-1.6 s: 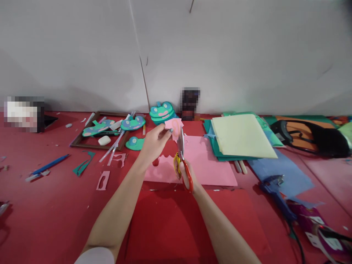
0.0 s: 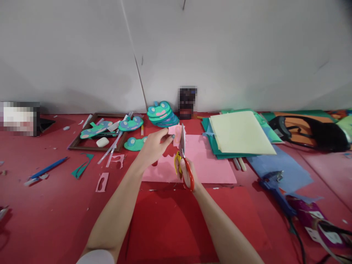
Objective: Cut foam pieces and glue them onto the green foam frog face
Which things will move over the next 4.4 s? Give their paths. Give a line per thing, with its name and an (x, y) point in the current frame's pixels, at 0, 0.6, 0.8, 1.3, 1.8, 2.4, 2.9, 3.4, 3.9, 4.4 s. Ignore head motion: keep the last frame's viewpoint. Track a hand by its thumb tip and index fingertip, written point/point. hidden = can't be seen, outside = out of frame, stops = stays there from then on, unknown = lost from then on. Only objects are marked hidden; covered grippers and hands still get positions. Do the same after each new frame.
small pink foam piece: (175, 133) (175, 133) (174, 133) (172, 131) (170, 132) (166, 133) (168, 137) (167, 138) (166, 138) (177, 133)
left hand: (172, 136)/(168, 143) (172, 136)/(165, 143) (171, 135)/(168, 141) (169, 134)/(169, 136) (166, 133)/(167, 135) (162, 135)/(163, 137) (163, 138)/(163, 140) (162, 139)/(163, 142) (162, 138)/(162, 141) (177, 141)/(174, 137)

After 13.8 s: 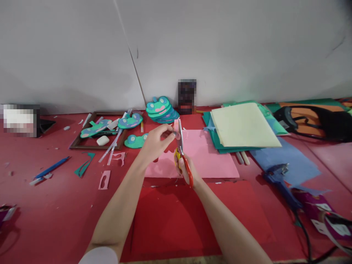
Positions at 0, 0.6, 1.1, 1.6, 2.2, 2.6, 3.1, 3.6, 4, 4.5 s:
small pink foam piece: (177, 127) (177, 127) (175, 127) (174, 127) (175, 128) (174, 130) (178, 134) stops

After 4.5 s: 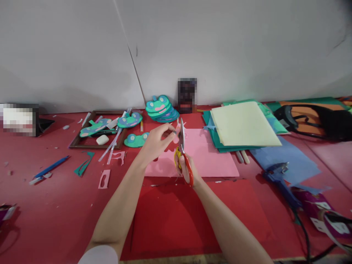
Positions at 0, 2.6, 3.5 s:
small pink foam piece: (177, 133) (167, 127) (170, 129)
left hand: (173, 134)/(175, 136) (172, 128)/(175, 128) (174, 133)/(176, 131)

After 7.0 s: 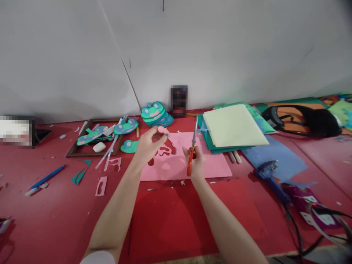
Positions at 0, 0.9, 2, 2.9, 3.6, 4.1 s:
small pink foam piece: (163, 131) (171, 145) (170, 143) (174, 144) (177, 143) (175, 145)
left hand: (167, 135)/(167, 135) (175, 146)/(175, 145) (172, 142)/(174, 149) (170, 145)/(171, 145) (172, 145)/(172, 145) (177, 146)/(176, 147)
right hand: (182, 147)/(189, 155) (185, 143)/(182, 143) (185, 143)/(184, 142) (182, 145)/(180, 145) (181, 144)/(182, 145) (179, 146)/(181, 148)

